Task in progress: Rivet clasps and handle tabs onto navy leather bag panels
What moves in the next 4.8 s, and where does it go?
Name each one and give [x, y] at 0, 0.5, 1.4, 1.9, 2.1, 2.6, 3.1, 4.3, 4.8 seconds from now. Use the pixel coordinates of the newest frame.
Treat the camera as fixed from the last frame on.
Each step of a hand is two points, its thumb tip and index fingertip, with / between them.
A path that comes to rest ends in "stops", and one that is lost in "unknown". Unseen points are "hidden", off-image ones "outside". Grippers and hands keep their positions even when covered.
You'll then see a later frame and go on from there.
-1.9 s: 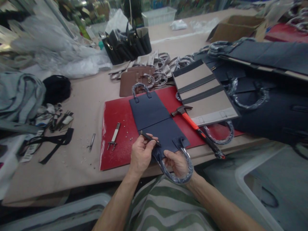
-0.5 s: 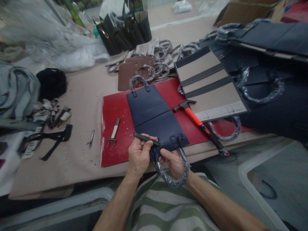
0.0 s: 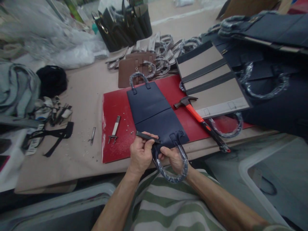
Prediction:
orange-handled claw hammer: [199, 119] [199, 119] [203, 121] [203, 126] [204, 124] [243, 139] [177, 126] stops
flat dark metal punch: [147, 137] [149, 134] [155, 137] [156, 136] [156, 136] [156, 135] [156, 137] stops
left hand: [152, 138]/[151, 136] [153, 136]/[154, 134] [158, 140]/[160, 137] [158, 140]/[160, 137] [158, 139]/[159, 137] [158, 139]/[160, 138] [158, 141]/[160, 138] [158, 139]/[160, 136] [159, 138]/[161, 136]
right hand: [160, 147]/[159, 156] [158, 143]/[155, 152] [205, 126]/[207, 123] [197, 128]/[196, 127] [198, 121]/[202, 129] [216, 137]/[216, 143] [171, 130]/[176, 128] stops

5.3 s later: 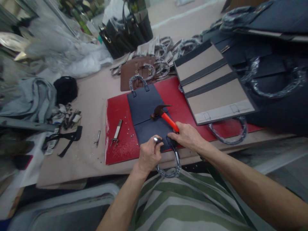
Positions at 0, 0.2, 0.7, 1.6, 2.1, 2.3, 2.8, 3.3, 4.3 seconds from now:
orange-handled claw hammer: [176, 129] [181, 125] [262, 123] [176, 129] [179, 128] [179, 129] [180, 129] [177, 128] [177, 130]
flat dark metal punch: [157, 140] [157, 140] [158, 140] [139, 133] [91, 135] [89, 138] [90, 140] [92, 143] [92, 143]
thin silver hole punch: [98, 137] [98, 137] [98, 137] [98, 137] [98, 137] [98, 137] [103, 134] [92, 129] [153, 136]
left hand: [160, 142]/[162, 140] [160, 142]/[162, 140] [161, 142]/[162, 140] [143, 131]/[144, 131] [95, 136]/[97, 139] [93, 141]/[93, 142] [101, 132]/[101, 133] [95, 127]/[96, 131] [155, 136]/[155, 136]
right hand: [170, 133]/[175, 132] [180, 125]/[185, 133] [215, 149]/[215, 154] [172, 135]/[177, 132] [171, 133]/[178, 133] [172, 131]/[178, 132] stops

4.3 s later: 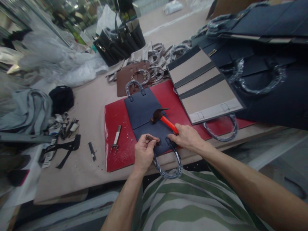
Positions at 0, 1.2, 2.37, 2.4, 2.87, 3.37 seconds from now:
orange-handled claw hammer: [175, 130] [195, 153] [176, 127] stops
thin silver hole punch: [153, 139] [158, 143] [137, 136] [136, 135] [119, 141] [103, 139]
left hand: [155, 139]/[154, 138] [159, 144]/[162, 145] [140, 136]/[141, 136] [139, 136]/[139, 136] [120, 139]/[119, 138] [105, 140]/[104, 140]
right hand: [170, 134]/[175, 132] [193, 154]/[200, 159] [172, 130]/[175, 125] stops

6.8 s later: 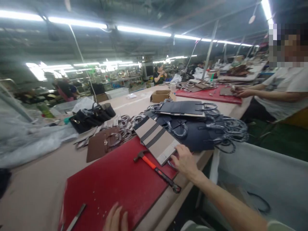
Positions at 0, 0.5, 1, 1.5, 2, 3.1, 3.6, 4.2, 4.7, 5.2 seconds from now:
orange-handled claw hammer: [155, 169] [155, 169] [155, 169] [155, 169] [155, 169] [155, 169] [155, 168] [160, 160] [156, 160] [156, 160]
navy bag panel with gold clasp and beige lining: [156, 139] [156, 138] [118, 151] [113, 184] [114, 191] [115, 178] [121, 177] [126, 173] [120, 175] [120, 175]
left hand: [130, 204]/[130, 197] [139, 189]/[136, 181] [108, 193]/[115, 186] [81, 197]/[95, 185] [92, 175]/[91, 173] [110, 188]/[106, 182] [123, 196]/[116, 187] [128, 195]/[121, 183] [115, 196]/[113, 189] outside
right hand: [174, 157]/[173, 151] [171, 144]/[175, 150] [135, 186]/[129, 178] [143, 209]/[134, 200] [156, 207]/[141, 201] [142, 191]/[143, 200] [160, 173]/[161, 171] [162, 165]/[164, 165] [135, 200]/[133, 186] [138, 200]/[134, 186]

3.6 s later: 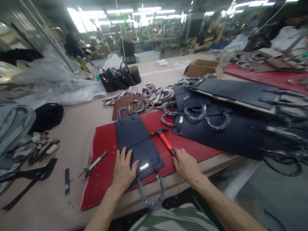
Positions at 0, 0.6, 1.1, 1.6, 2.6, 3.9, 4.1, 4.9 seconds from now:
orange-handled claw hammer: [171, 150] [178, 144] [175, 143] stops
thin silver hole punch: [88, 167] [88, 167] [88, 167] [88, 162] [73, 172] stops
two-pronged metal punch: [94, 164] [94, 164] [94, 164] [94, 164] [92, 161] [118, 168] [118, 168] [108, 171]
left hand: [136, 159]/[131, 150] [140, 161]/[136, 149] [130, 158]/[128, 151] [88, 163]/[90, 166] [91, 170]/[89, 172] [126, 169]/[127, 167] [125, 169]/[126, 167] [118, 173]/[118, 169]
right hand: [176, 157]/[177, 155] [180, 150]/[181, 151] [146, 168]/[146, 156] [148, 169]/[147, 157] unknown

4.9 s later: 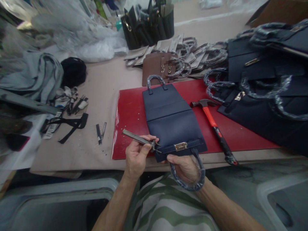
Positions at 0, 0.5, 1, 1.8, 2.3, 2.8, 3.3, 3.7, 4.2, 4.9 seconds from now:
orange-handled claw hammer: [214, 124] [214, 124] [214, 124] [214, 124] [214, 124] [214, 124] [217, 125] [215, 149] [214, 149] [229, 137]
two-pronged metal punch: [140, 139] [140, 139] [143, 136] [145, 139] [150, 137] [155, 143] [157, 141] [158, 141] [158, 141] [156, 143]
left hand: [149, 143]/[149, 139] [152, 144]/[152, 141] [152, 140]/[152, 138] [154, 144]/[154, 142] [155, 142]/[157, 139] [158, 146]/[160, 143] stops

